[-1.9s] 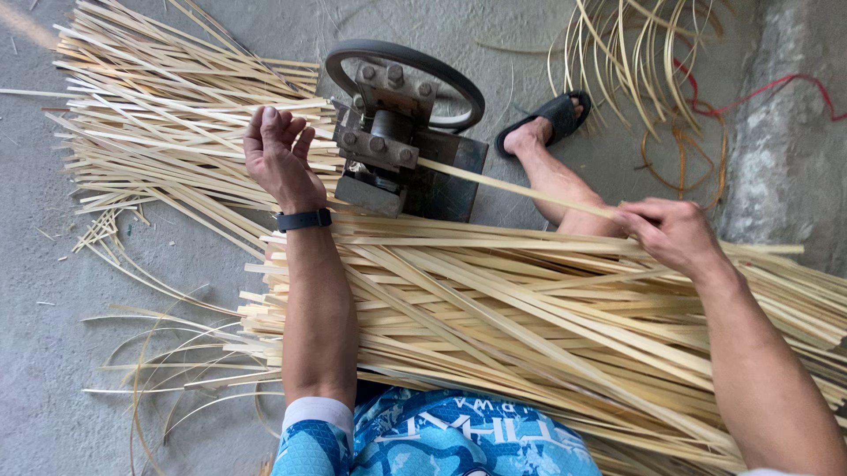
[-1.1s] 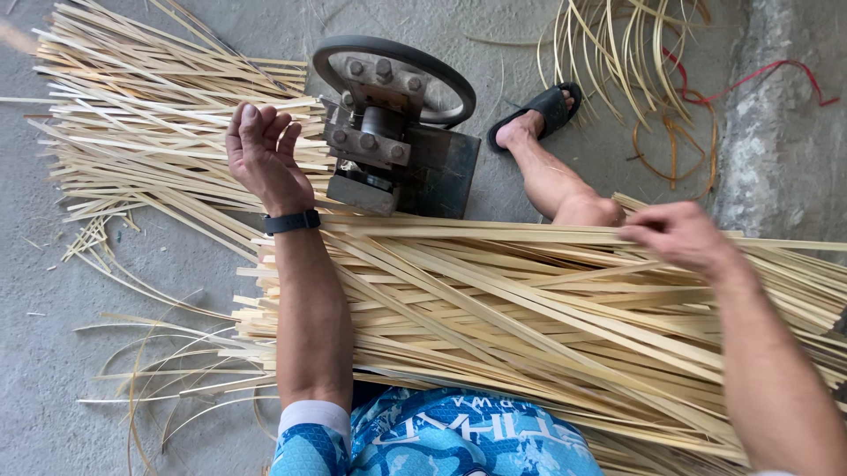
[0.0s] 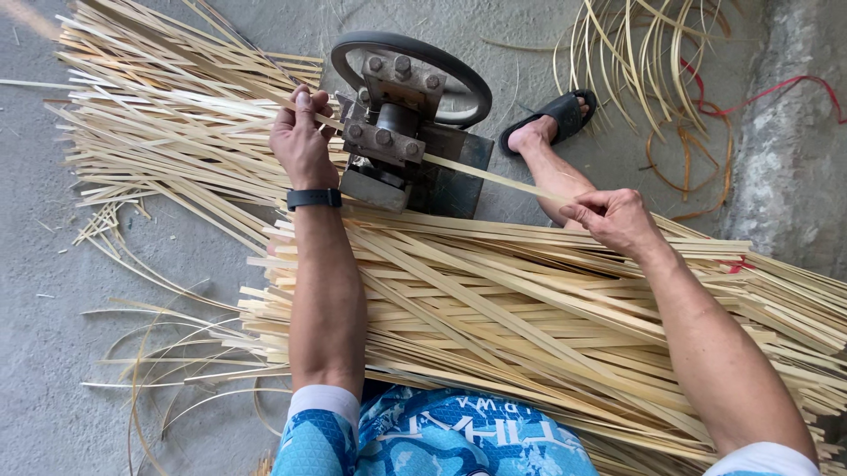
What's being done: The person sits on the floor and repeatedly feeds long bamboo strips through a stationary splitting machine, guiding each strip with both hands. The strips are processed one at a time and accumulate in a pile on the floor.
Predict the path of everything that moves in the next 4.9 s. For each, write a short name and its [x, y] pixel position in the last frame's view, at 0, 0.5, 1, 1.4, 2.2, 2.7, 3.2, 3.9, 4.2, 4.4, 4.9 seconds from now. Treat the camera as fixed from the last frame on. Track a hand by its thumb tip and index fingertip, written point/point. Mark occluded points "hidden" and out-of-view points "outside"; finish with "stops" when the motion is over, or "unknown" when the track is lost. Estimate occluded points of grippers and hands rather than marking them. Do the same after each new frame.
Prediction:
long bamboo strip: [437, 161] [185, 73] hidden hidden hidden hidden hidden hidden hidden hidden hidden
long bamboo strip: hidden [550, 230] [631, 220] [526, 165] hidden hidden hidden hidden hidden hidden hidden
long bamboo strip: hidden hidden hidden [565, 221] [636, 218] [352, 130] [153, 70] hidden hidden hidden hidden
long bamboo strip: hidden hidden hidden hidden hidden hidden [551, 229] [572, 194] [358, 133] [294, 103] hidden
bunch of thin split bamboo strips: hidden hidden [215, 97] [223, 82] [222, 94] [228, 94] [233, 94] [206, 111] [231, 92] [235, 85] [202, 126]
left hand: [301, 92]/[308, 86] [281, 92]/[291, 85] [256, 115]/[266, 98] [262, 110]/[281, 95] [259, 112]/[292, 105] [298, 102]/[308, 101] [291, 103]/[299, 93] [263, 109]/[290, 117] [299, 103]/[313, 106] [294, 96]/[313, 90] [243, 121]/[263, 105]
right hand: [562, 209]/[566, 204] [568, 226]/[569, 224] [635, 226]/[638, 227] [514, 218]/[513, 201] [644, 220]/[647, 222] [559, 195]/[559, 192] [563, 236]/[560, 226] [583, 210]/[582, 192] [570, 210]/[575, 195] [558, 249]/[558, 233] [644, 217]/[642, 218]

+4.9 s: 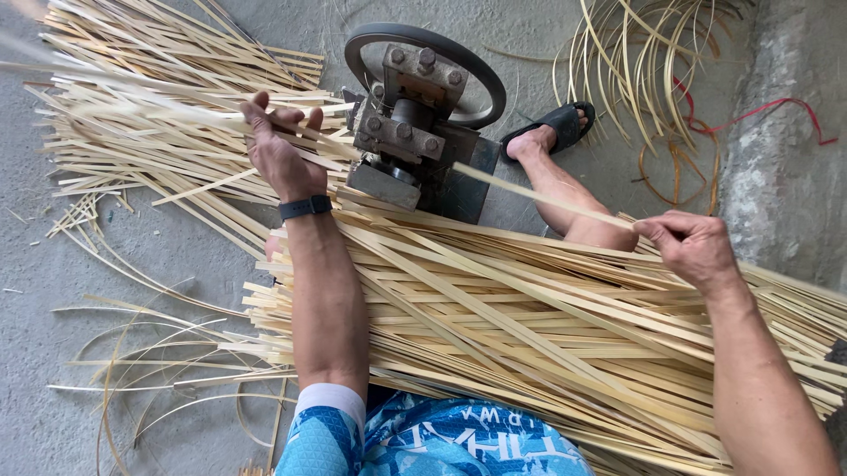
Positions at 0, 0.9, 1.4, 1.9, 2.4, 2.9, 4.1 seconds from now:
long bamboo strip: [648, 230] [280, 105] hidden hidden hidden hidden hidden
long bamboo strip: hidden hidden [567, 241] [635, 211] [346, 127] hidden hidden
long bamboo strip: hidden hidden hidden hidden hidden [604, 242] [464, 153]
bunch of thin split bamboo strips: [199, 114] [226, 89] [222, 93] [223, 100] [222, 103] [222, 105] [235, 89]
left hand: [243, 111]/[263, 96] [280, 93]/[294, 95] [278, 91]/[294, 96] [286, 97]/[292, 102] [287, 99]/[294, 104] [286, 98]/[293, 103] [292, 92]/[298, 95]
right hand: [636, 227]/[633, 227] [540, 247]/[538, 241] [575, 245]/[567, 237] [586, 207]/[583, 195] [545, 247]/[540, 241] [602, 240]/[592, 238] [539, 239]/[539, 224]

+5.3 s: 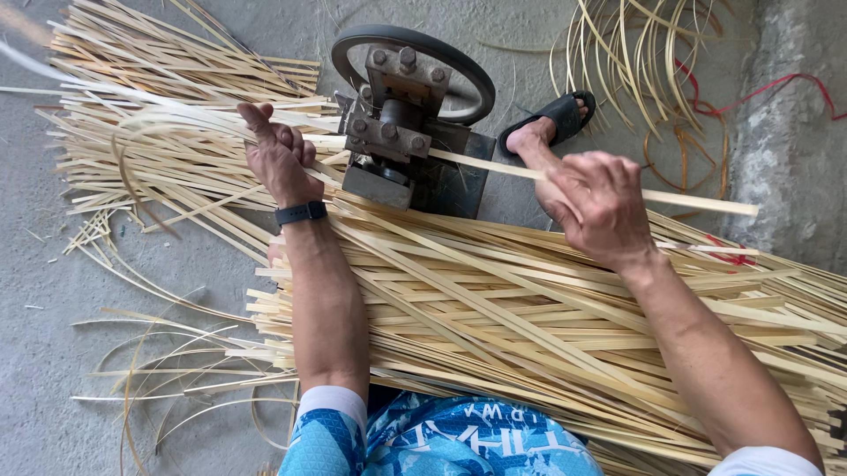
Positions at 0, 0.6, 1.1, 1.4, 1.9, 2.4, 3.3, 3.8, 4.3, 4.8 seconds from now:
long bamboo strip: hidden [599, 226] [663, 210] [651, 211] [430, 160] [237, 93] hidden hidden hidden hidden
long bamboo strip: hidden hidden hidden hidden hidden hidden [631, 204] [353, 134] hidden hidden
long bamboo strip: hidden hidden hidden hidden hidden hidden [544, 228] [544, 228] [620, 217] [571, 195]
bunch of thin split bamboo strips: [205, 119] [208, 117] [203, 123] [212, 115] [215, 104] [217, 97] [196, 132] [218, 103] [201, 103] [209, 125]
left hand: [244, 112]/[271, 111] [241, 115]/[275, 112] [248, 114]/[279, 116] [270, 106]/[285, 108] [282, 105]/[295, 107] [292, 106]/[292, 93] [235, 120]/[272, 137] [293, 107]/[304, 106] [267, 109]/[285, 105] [267, 115]/[279, 113]
right hand: [545, 204]/[551, 182] [582, 228]/[579, 222] [682, 218]/[685, 211] [663, 217]/[666, 207] [594, 207]/[590, 193] [552, 260]/[550, 252] [634, 208]/[640, 197] [551, 220]/[560, 197] [631, 228]/[627, 214] [579, 206]/[579, 189]

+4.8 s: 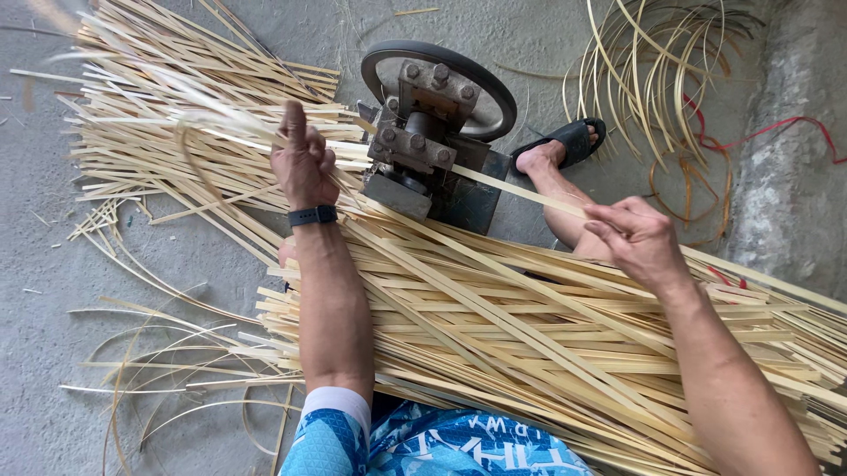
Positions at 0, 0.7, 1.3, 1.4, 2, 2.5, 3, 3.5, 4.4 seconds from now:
long bamboo strip: hidden [602, 262] [635, 226] [580, 199] hidden hidden hidden hidden hidden
long bamboo strip: hidden hidden hidden hidden [567, 252] [679, 238] [487, 169] hidden hidden
long bamboo strip: hidden hidden hidden hidden hidden hidden hidden [564, 254] [672, 238]
bunch of thin split bamboo strips: [232, 116] [244, 84] [221, 107] [228, 109] [226, 107] [225, 113] [244, 93] [257, 75] [230, 104]
left hand: [291, 111]/[300, 110] [305, 104]/[322, 98] [277, 104]/[293, 131] [291, 107]/[295, 115] [273, 105]/[300, 99] [273, 105]/[294, 99] [317, 103]/[316, 92] [320, 98]/[336, 92] [279, 105]/[303, 107]
right hand: [589, 224]/[589, 207] [621, 278]/[613, 267] [567, 214]/[565, 196] [551, 222]/[547, 199] [547, 251]/[546, 244] [689, 237]/[692, 238] [547, 234]/[548, 220] [559, 260]/[556, 253] [687, 248]/[690, 238]

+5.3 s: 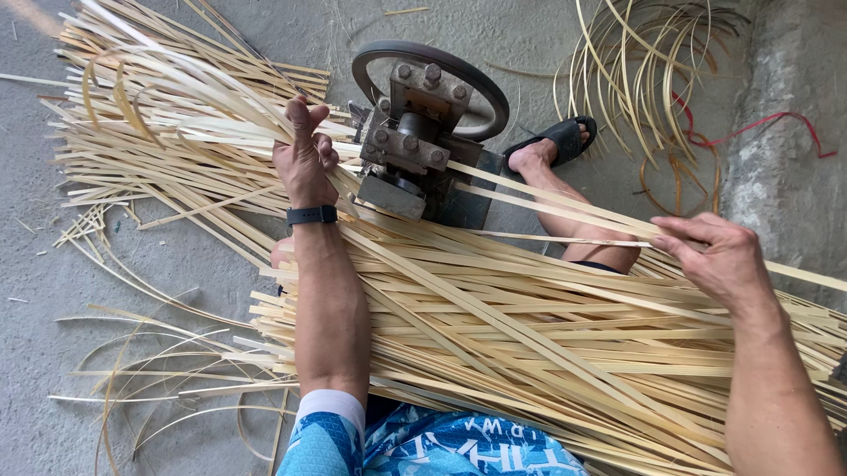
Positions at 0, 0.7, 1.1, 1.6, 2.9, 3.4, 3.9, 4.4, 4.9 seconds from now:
long bamboo strip: [655, 237] [624, 225] [417, 155] hidden hidden hidden hidden hidden hidden
long bamboo strip: [562, 239] [562, 239] [562, 239] [643, 243] [208, 61] hidden hidden hidden hidden
long bamboo strip: hidden hidden hidden hidden hidden [605, 268] [641, 232] [383, 140] hidden
long bamboo strip: hidden hidden hidden hidden hidden hidden [565, 248] [565, 248] [623, 256]
bunch of thin split bamboo strips: [238, 99] [235, 101] [237, 100] [238, 98] [241, 91] [214, 132] [230, 113] [242, 95] [239, 95]
left hand: [294, 104]/[303, 103] [291, 103]/[301, 103] [288, 100]/[301, 99] [290, 102]/[303, 101] [313, 104]/[318, 98] [254, 123]/[263, 105] [280, 106]/[302, 105] [311, 104]/[315, 99] [312, 103]/[316, 106]
right hand: [657, 243]/[657, 226] [588, 221]/[587, 205] [573, 235]/[578, 220] [641, 247]/[650, 249] [566, 279]/[561, 274] [629, 273]/[623, 263] [642, 232]/[641, 232] [572, 229]/[573, 218] [625, 256]/[618, 244]

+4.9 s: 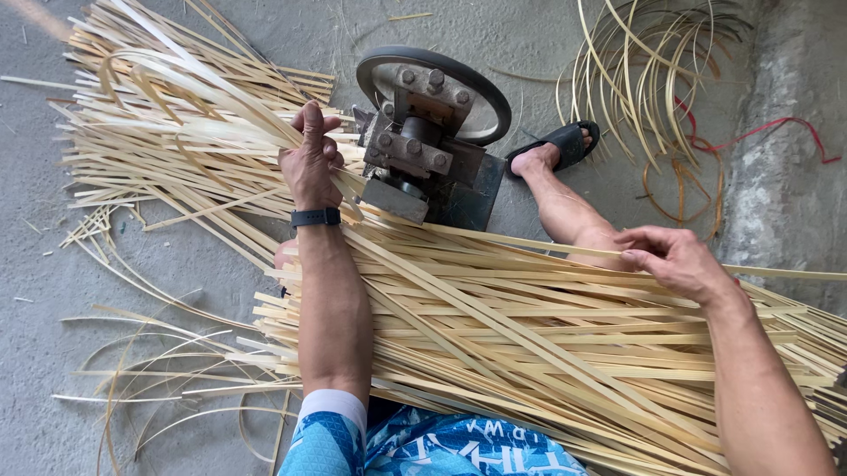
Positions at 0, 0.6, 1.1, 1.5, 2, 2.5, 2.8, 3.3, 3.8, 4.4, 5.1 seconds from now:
long bamboo strip: [622, 257] [676, 236] [454, 176] hidden hidden hidden hidden hidden hidden hidden hidden
long bamboo strip: hidden hidden hidden [609, 264] [635, 221] [400, 156] hidden hidden hidden hidden hidden
long bamboo strip: hidden hidden hidden hidden hidden hidden hidden hidden hidden [636, 82] [670, 233]
bunch of thin split bamboo strips: [238, 99] [241, 98] [238, 97] [244, 96] [237, 100] [236, 102] [231, 108] [240, 105] [101, 35] [393, 37] outside
left hand: [310, 107]/[315, 110] [311, 105]/[314, 108] [314, 109]/[314, 101] [316, 106]/[318, 101] [304, 111]/[308, 107] [310, 109]/[315, 106] [294, 113]/[310, 115] [328, 108]/[337, 119] [190, 53]/[197, 67] [444, 211]/[463, 219] [50, 55]/[127, 46]
right hand: [623, 257]/[617, 245] [695, 245]/[701, 240] [601, 255]/[603, 242] [622, 266]/[617, 258] [568, 210]/[570, 203] [572, 216]/[573, 204] [570, 237]/[568, 229] [545, 252]/[545, 246] [554, 252]/[555, 246] [551, 186]/[591, 126] [623, 225]/[626, 210]

